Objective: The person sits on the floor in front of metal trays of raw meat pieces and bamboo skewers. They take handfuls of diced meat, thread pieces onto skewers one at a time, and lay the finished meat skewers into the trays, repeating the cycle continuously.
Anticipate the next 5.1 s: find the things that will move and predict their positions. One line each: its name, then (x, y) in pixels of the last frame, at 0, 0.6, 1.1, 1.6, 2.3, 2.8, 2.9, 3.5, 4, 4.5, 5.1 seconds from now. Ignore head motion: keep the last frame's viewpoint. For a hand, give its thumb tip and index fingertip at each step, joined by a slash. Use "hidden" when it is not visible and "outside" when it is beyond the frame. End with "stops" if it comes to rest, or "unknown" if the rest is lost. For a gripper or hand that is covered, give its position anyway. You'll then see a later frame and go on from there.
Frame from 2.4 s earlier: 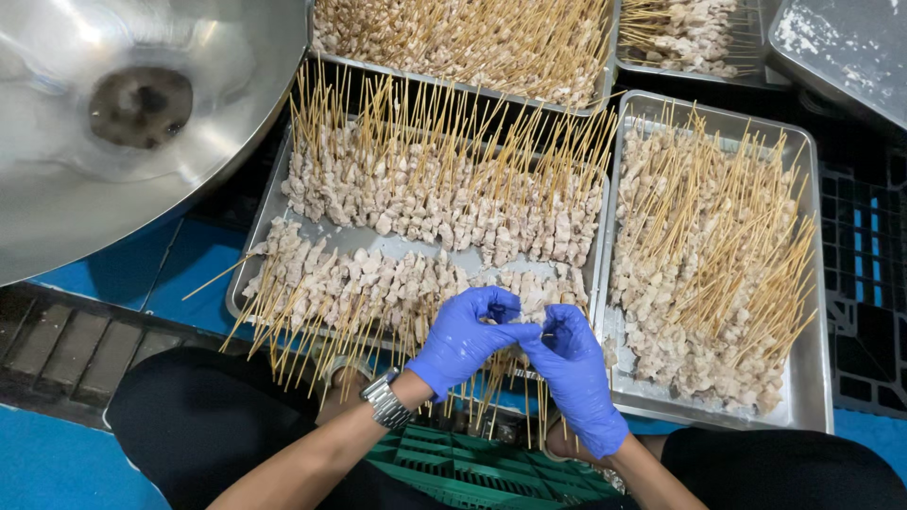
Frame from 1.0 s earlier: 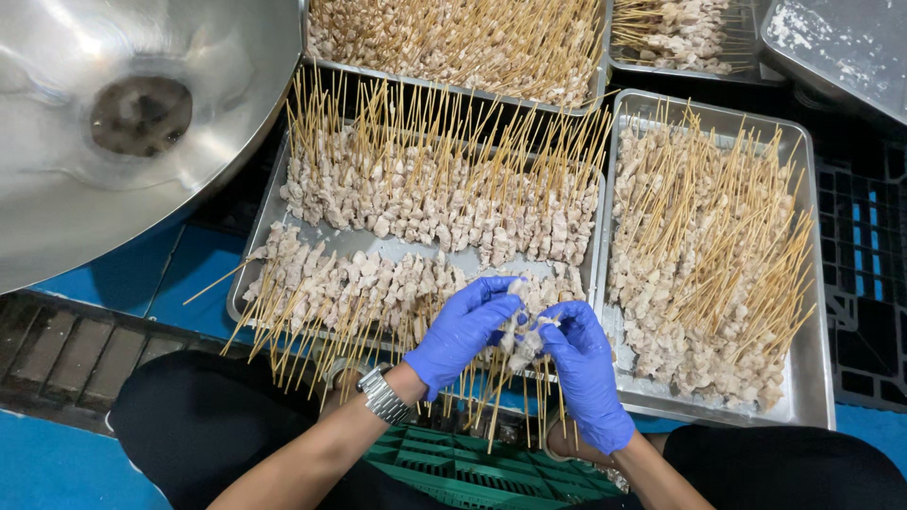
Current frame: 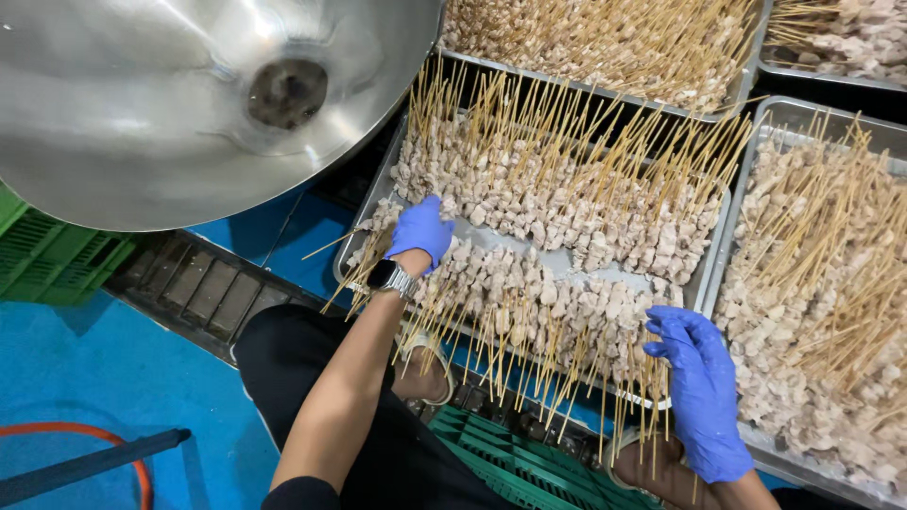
left hand: (452, 225)/(435, 207) (429, 226)/(421, 217) (407, 232)/(401, 227) (408, 232)/(400, 229) (377, 222)/(382, 210) (402, 213)/(404, 208) (401, 219)/(401, 214) (451, 243)/(443, 232) (507, 266)/(515, 245) (511, 290)/(524, 259) (503, 267)/(515, 225)
right hand: (672, 323)/(659, 312) (668, 324)/(655, 314) (658, 326)/(646, 316) (653, 325)/(642, 313) (650, 321)/(643, 311) (645, 325)/(635, 316) (644, 325)/(637, 315) (645, 325)/(636, 317) (824, 302)/(806, 294) (888, 357)/(893, 352) (660, 392)/(670, 400)

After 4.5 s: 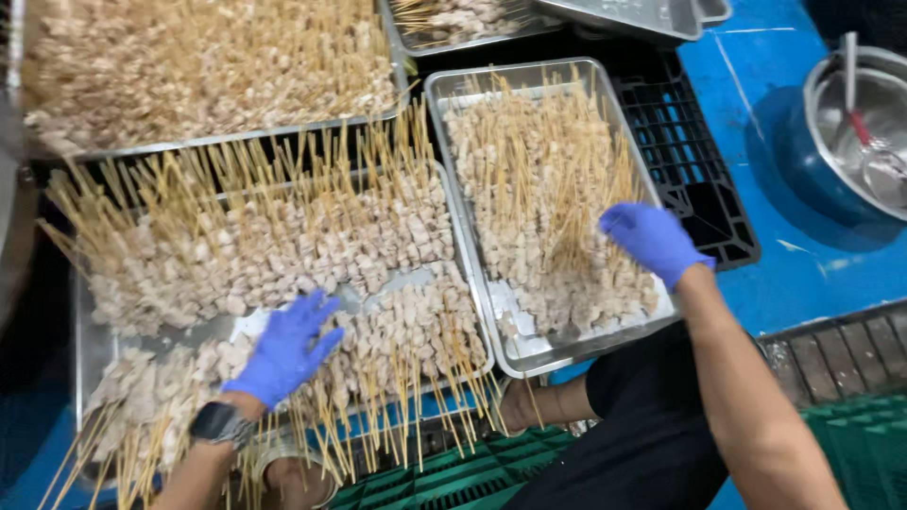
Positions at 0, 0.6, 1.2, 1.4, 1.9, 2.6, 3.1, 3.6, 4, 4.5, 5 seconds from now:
small bunch of meat skewers: hidden hidden hidden hidden (552, 283) (544, 280) (543, 285) (546, 289) (530, 266) (502, 259) (511, 257)
left hand: (337, 337)/(333, 302) (309, 327)/(295, 283) (299, 325)/(287, 285) (304, 321)/(291, 279) (314, 324)/(306, 276) (519, 281)/(508, 271) (525, 293)/(515, 293) (550, 305)/(536, 289) (527, 277)/(510, 253) (505, 271)/(487, 253) (500, 252)/(505, 249)
right hand: (600, 222)/(602, 216) (502, 336)/(513, 335) (690, 255)/(698, 253) (667, 258)/(672, 258) (568, 249)/(579, 239) (539, 242)/(563, 227) (538, 241)/(547, 244) (544, 246)/(540, 250) (540, 231)/(535, 223) (520, 250)/(515, 231) (520, 243)/(528, 229)

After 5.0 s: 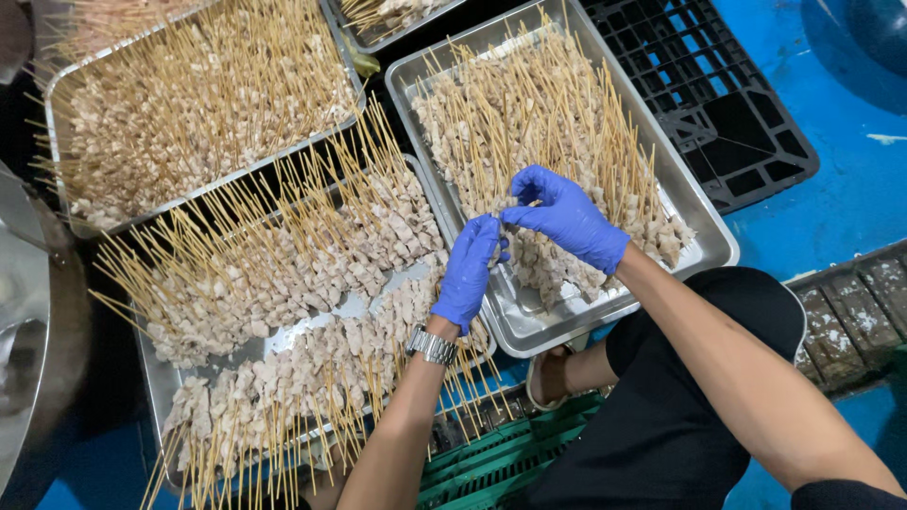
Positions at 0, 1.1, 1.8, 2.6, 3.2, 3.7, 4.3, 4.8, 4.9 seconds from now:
small bunch of meat skewers: (503, 231) (499, 221) (500, 215) (507, 223) (531, 221) (516, 245) (471, 232) (399, 330) (405, 327)
left hand: (491, 228)/(502, 223) (490, 217)/(498, 209) (501, 219)/(487, 201) (493, 207)/(491, 199) (531, 218)/(517, 198) (541, 240)/(524, 212) (384, 288)/(384, 273) (401, 289)/(384, 277) (397, 293)/(383, 293)
right hand: (506, 216)/(513, 198) (508, 216)/(503, 201) (508, 215)/(502, 205) (520, 201)/(514, 193) (530, 191)/(533, 193) (532, 242)/(526, 230) (498, 217)/(498, 211) (422, 350)/(403, 330) (426, 345)/(409, 330)

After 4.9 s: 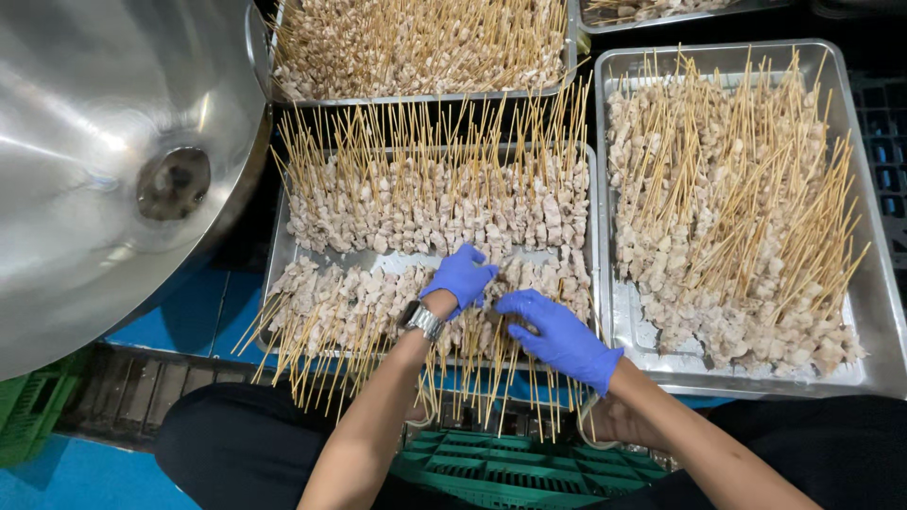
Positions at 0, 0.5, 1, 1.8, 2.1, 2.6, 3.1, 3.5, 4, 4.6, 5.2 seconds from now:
thick bunch of meat skewers: hidden hidden hidden hidden hidden hidden hidden hidden (773, 322) (762, 318) (753, 317)
left hand: (493, 269)/(477, 263) (486, 277)/(466, 280) (497, 272)/(498, 256) (485, 256)/(487, 253) (488, 252)/(487, 248) (573, 264)/(576, 247) (667, 293)/(667, 272) (657, 293)/(656, 275) stops
right hand: (511, 330)/(499, 309) (520, 306)/(515, 291) (615, 239)/(613, 225) (712, 240)/(721, 225) (707, 242)/(712, 233) (757, 252)/(761, 254) (699, 258)/(714, 258) (689, 257)/(707, 268) (697, 253)/(713, 260) (748, 263)/(780, 266) (737, 256)/(756, 270)

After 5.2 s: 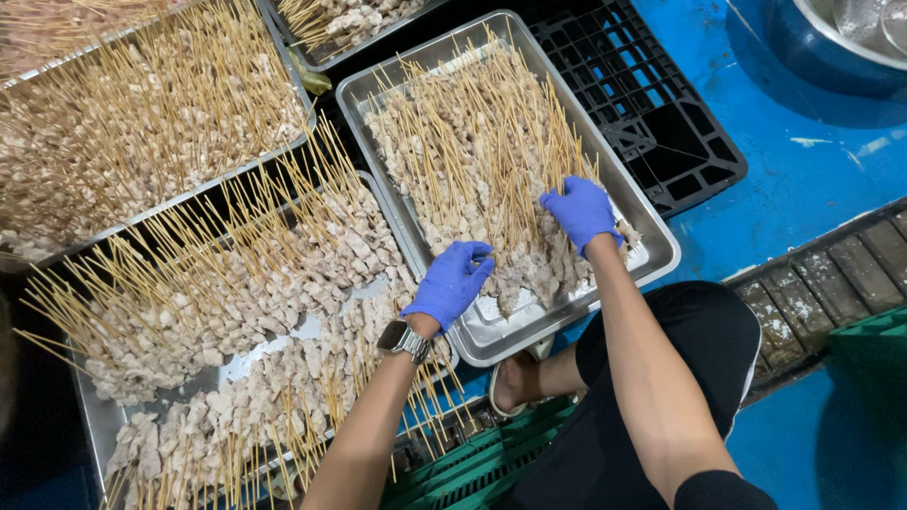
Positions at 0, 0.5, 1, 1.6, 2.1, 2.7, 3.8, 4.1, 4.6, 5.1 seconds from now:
thick bunch of meat skewers: (575, 238) (565, 244) (452, 240) (468, 229) (456, 233) (449, 235) (449, 236) (456, 235) stops
left hand: (492, 264)/(487, 250) (495, 262)/(491, 248) (438, 200)/(470, 201) (455, 229)/(446, 209) (466, 238)/(450, 216) (459, 231)/(467, 219) (438, 228)/(439, 213) (464, 247)/(437, 212) (466, 242)/(442, 206) (469, 258)/(447, 205)
right hand: (541, 196)/(561, 200) (560, 233)/(563, 228) (468, 283)/(446, 270) (477, 244)/(477, 209) (474, 243)/(475, 225) (482, 228)/(471, 213) (450, 248)/(448, 219) (465, 239)/(461, 213) (472, 228)/(471, 206) (463, 234)/(460, 209)

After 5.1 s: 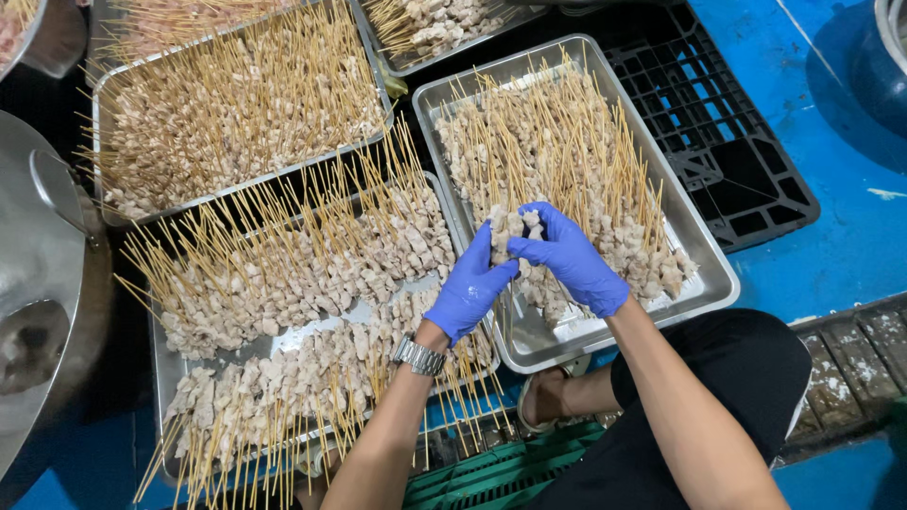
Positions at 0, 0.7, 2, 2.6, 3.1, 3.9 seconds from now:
thick bunch of meat skewers: (512, 238) (512, 237) (511, 243) (513, 245) (515, 245) (539, 239)
left hand: (518, 266)/(502, 214) (510, 254)/(504, 219) (500, 236)/(499, 220) (504, 236)/(508, 227) (498, 229)/(502, 216) (486, 233)/(490, 226)
right hand: (515, 243)/(514, 219) (519, 240)/(521, 222) (509, 248)/(512, 238) (515, 243)/(511, 238) (521, 234)/(520, 236) (547, 212)/(546, 199)

